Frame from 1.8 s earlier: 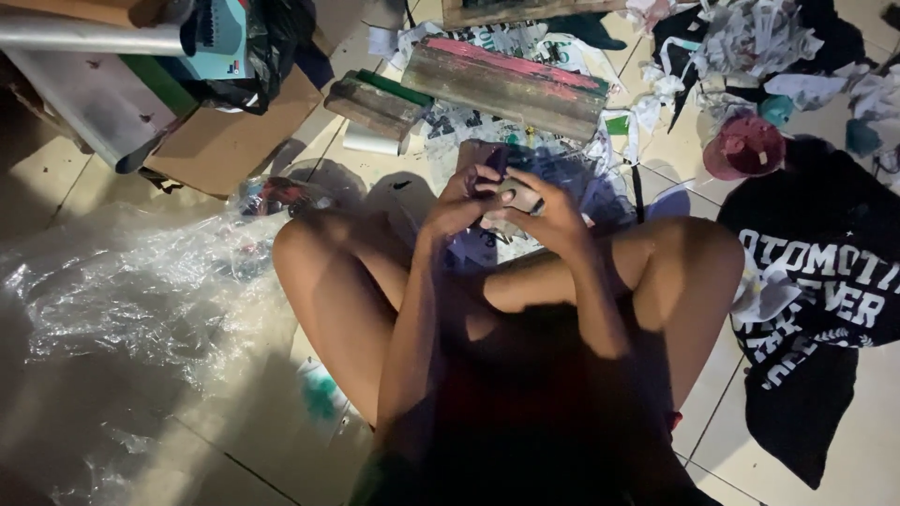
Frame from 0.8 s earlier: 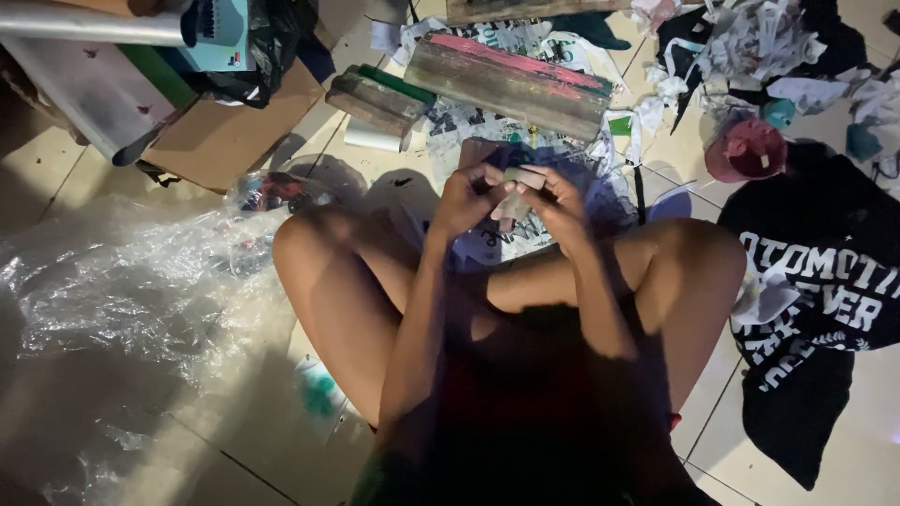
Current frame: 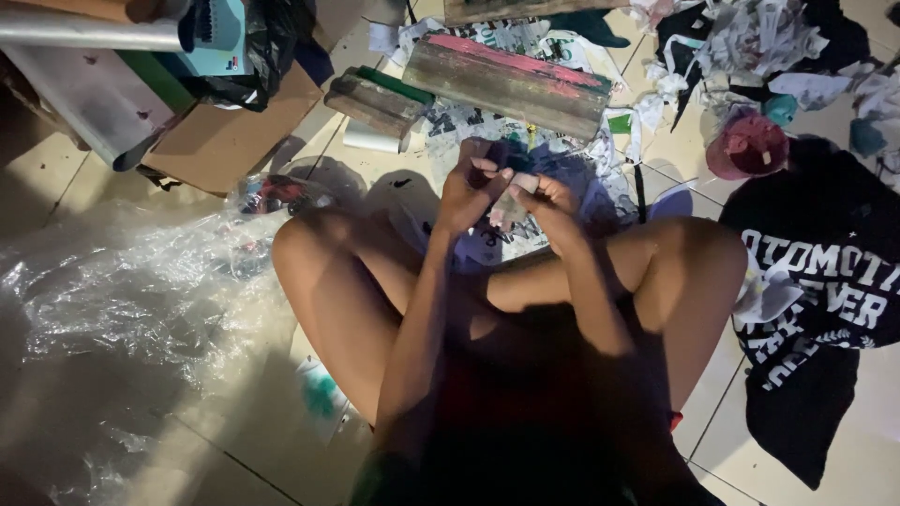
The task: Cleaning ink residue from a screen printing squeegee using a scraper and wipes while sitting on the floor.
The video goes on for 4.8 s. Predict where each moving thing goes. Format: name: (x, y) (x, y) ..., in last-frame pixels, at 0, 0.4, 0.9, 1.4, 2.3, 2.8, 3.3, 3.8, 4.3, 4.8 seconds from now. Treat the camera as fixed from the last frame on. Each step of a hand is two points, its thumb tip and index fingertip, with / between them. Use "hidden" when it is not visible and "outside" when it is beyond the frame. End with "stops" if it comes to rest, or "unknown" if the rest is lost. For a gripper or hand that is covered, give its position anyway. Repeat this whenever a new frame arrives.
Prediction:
small pale folded wipe: (513, 198) (511, 196) (539, 157) (524, 194) (526, 166) (527, 172) (518, 209) (536, 182) (534, 181) (524, 169)
left hand: (509, 171)/(497, 168) (503, 176)/(505, 167) (480, 180)/(454, 168) (489, 180)/(457, 168) stops
right hand: (509, 186)/(512, 186) (505, 182)/(512, 183) (535, 155)/(530, 144) (538, 209)/(525, 195) (531, 183)/(526, 168) (539, 198)/(532, 191) (527, 222)/(511, 202) (537, 180)/(537, 176) (527, 166)/(534, 157) (519, 158)/(516, 154)

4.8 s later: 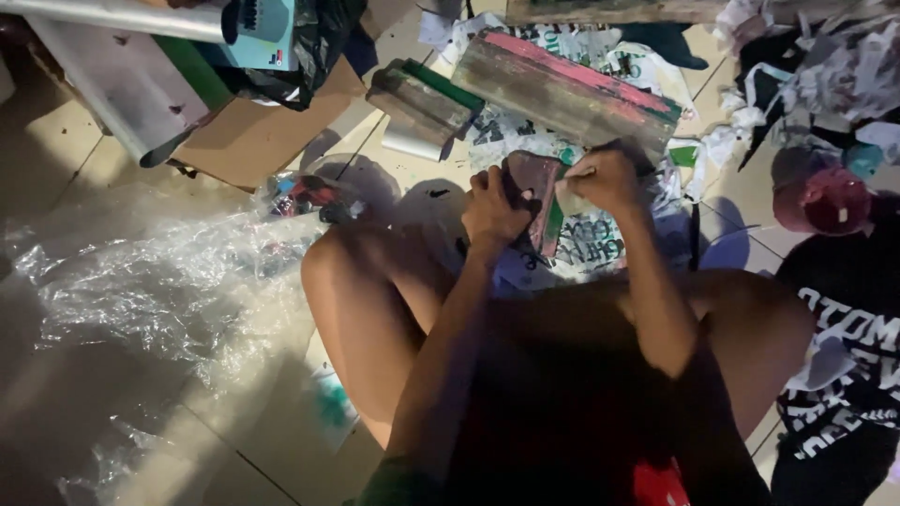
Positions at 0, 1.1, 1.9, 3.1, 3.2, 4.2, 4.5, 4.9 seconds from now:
small pale folded wipe: (570, 193) (568, 169) (586, 178) (572, 171) (567, 189) (570, 188) (570, 186) (574, 170)
right hand: (566, 180)/(563, 175) (558, 164)/(570, 167) (581, 167)/(586, 172) (562, 173)/(567, 173) (560, 192)/(561, 190) (564, 199)/(561, 189) (560, 188)/(556, 187) (564, 180)/(573, 171)

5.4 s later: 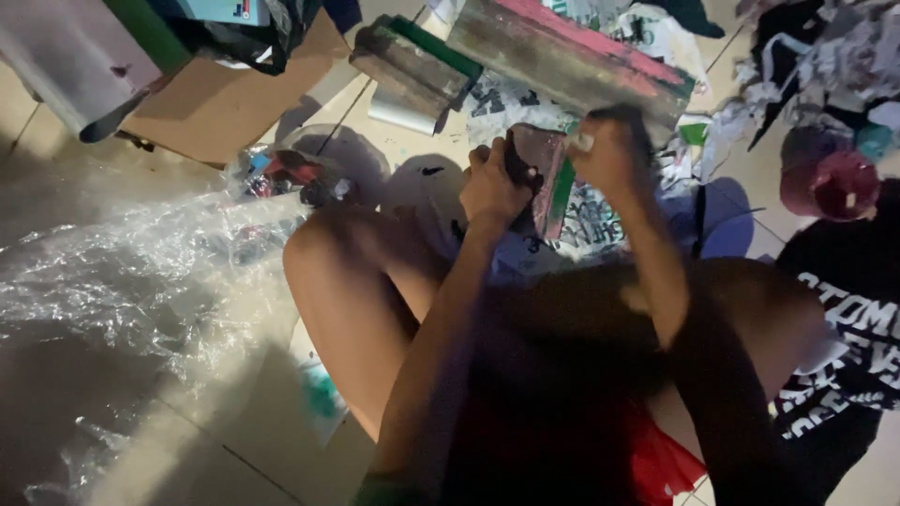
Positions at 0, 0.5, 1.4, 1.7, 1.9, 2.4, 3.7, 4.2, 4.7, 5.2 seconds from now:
small pale folded wipe: (581, 143) (576, 142) (568, 176) (563, 165) (563, 180) (566, 179) (605, 162) (572, 161) (558, 185) (569, 162)
right hand: (564, 156)/(579, 141) (575, 147)/(575, 153) (556, 186)/(562, 181) (557, 164)/(564, 155) (560, 189)/(560, 174) (562, 197)/(562, 179) (583, 155)/(590, 137) (569, 176)/(571, 146) (555, 195)/(558, 184) (565, 172)/(562, 139)

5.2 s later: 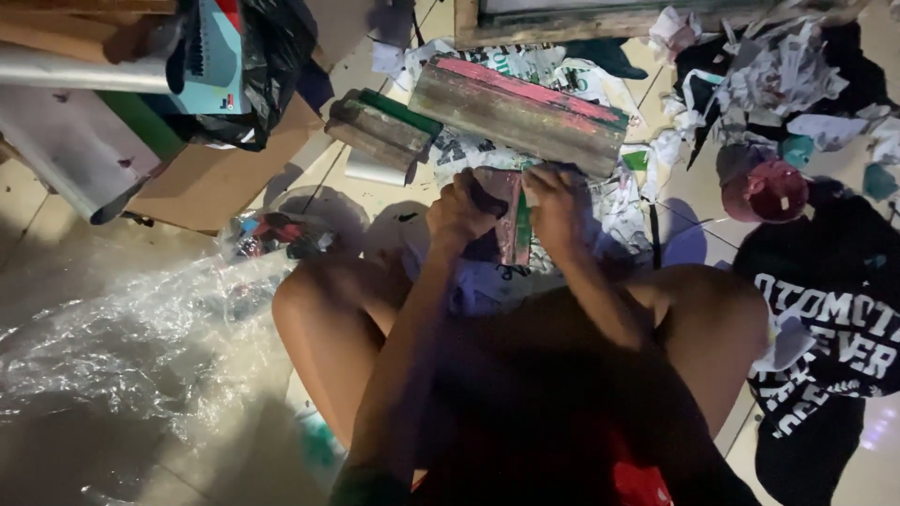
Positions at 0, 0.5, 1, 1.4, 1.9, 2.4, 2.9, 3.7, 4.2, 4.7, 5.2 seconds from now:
small pale folded wipe: (532, 190) (525, 239) (530, 192) (525, 230) (554, 177) (525, 234) (547, 185) (544, 201) (523, 228) (530, 239) (543, 224)
right hand: (530, 199)/(522, 171) (527, 242)/(517, 226) (529, 208)/(525, 178) (526, 242)/(523, 220) (559, 185)/(540, 163) (516, 244)/(518, 230) (551, 191)/(530, 175) (547, 208)/(535, 200) (517, 227)/(518, 206) (538, 245)/(515, 226) (538, 231)/(530, 208)

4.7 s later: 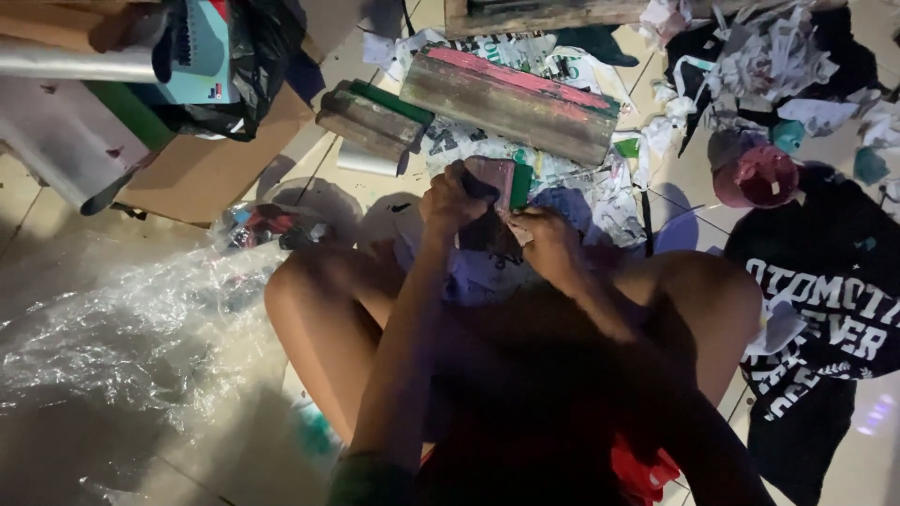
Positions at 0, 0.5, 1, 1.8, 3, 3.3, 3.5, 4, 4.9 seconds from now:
small pale folded wipe: (520, 231) (532, 215) (515, 221) (518, 225) (518, 231) (520, 207) (519, 208) (517, 225) (532, 211)
right hand: (528, 236)/(505, 219) (527, 222)/(518, 200) (526, 221)/(523, 215) (497, 228)/(515, 226) (515, 228)/(503, 216) (526, 206)/(515, 177) (517, 215)/(517, 192) (521, 230)/(516, 217) (532, 219)/(521, 200)

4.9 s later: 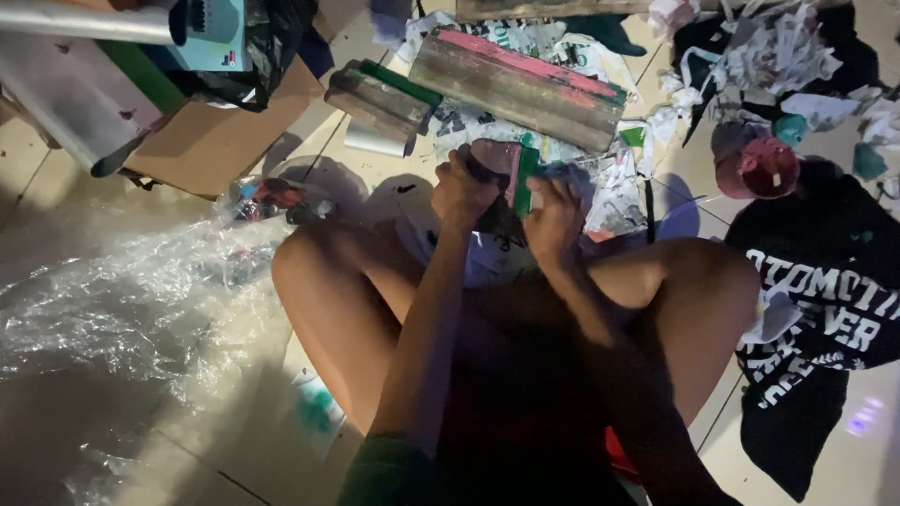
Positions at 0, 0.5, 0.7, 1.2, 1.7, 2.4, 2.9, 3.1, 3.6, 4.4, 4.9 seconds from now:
small pale folded wipe: (537, 197) (521, 225) (522, 212) (531, 186) (536, 186) (526, 219) (551, 157) (554, 151) (541, 146) (526, 161) (524, 178)
right hand: (537, 205)/(526, 185) (527, 240)/(513, 219) (526, 221)/(514, 200) (526, 192)/(514, 177) (539, 195)/(529, 173) (526, 232)/(521, 216) (549, 157)/(554, 149) (550, 143)/(548, 146) (539, 144)/(546, 131) (526, 166)/(536, 147) (520, 184)/(532, 165)

